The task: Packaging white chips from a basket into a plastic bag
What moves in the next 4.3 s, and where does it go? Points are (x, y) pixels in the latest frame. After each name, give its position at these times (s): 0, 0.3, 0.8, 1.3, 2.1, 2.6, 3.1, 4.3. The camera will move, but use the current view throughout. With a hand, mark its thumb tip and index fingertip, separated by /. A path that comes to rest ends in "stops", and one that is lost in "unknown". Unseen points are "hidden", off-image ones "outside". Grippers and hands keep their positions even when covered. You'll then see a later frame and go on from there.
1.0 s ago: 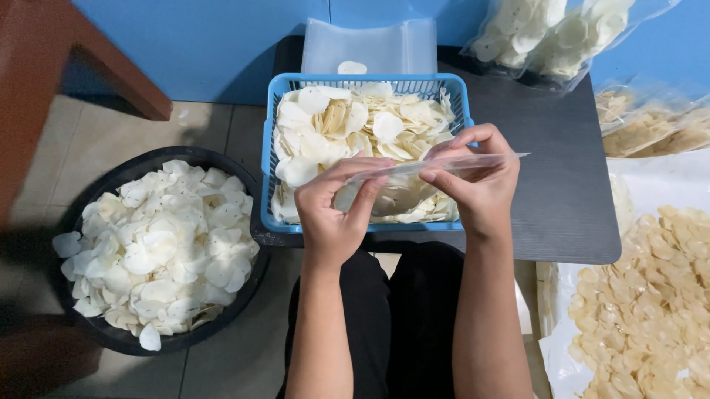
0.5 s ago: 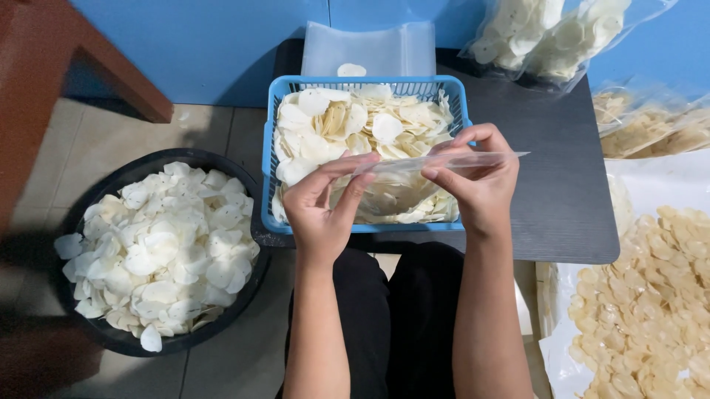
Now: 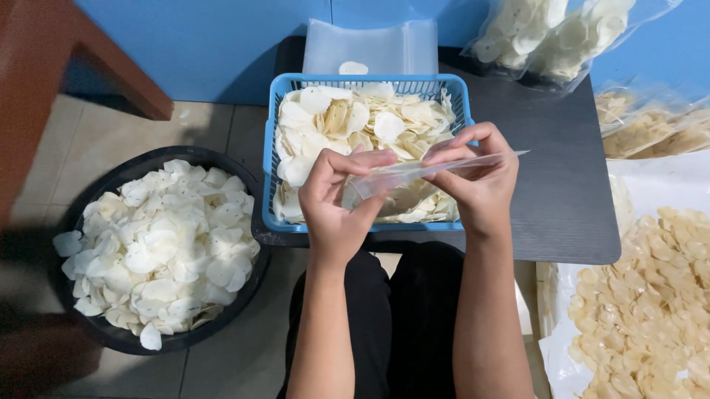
clear zip bag of white chips: (410, 184) (411, 182) (411, 182) (408, 182) (396, 180) (395, 174) (399, 177) (406, 134)
left hand: (400, 176)/(376, 177) (397, 172)/(369, 180) (398, 172)/(367, 177) (410, 177)/(380, 146) (383, 167)/(373, 167) (363, 157)/(368, 161) (374, 159)/(373, 164) (365, 143)/(372, 145)
right hand: (419, 172)/(460, 149) (418, 172)/(458, 150) (414, 173)/(456, 153) (415, 177)/(446, 144) (431, 169)/(440, 170) (451, 147)/(446, 161) (435, 157)/(436, 162) (414, 149)/(406, 135)

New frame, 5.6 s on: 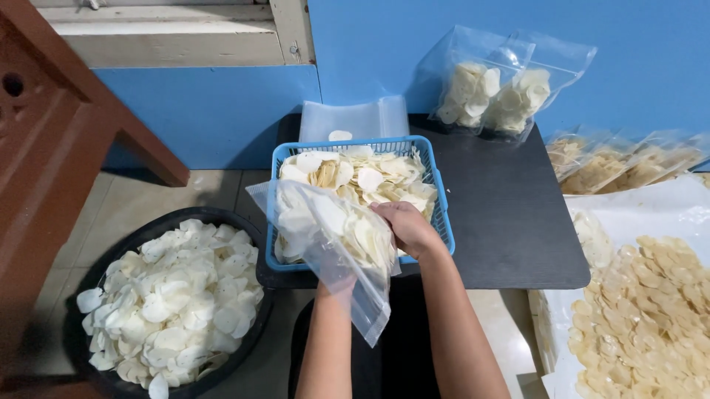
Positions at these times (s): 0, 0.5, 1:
clear zip bag of white chips: (336, 242) (387, 212) (399, 214)
left hand: (347, 196)/(367, 194) (346, 185)/(368, 195) (345, 203)/(358, 218)

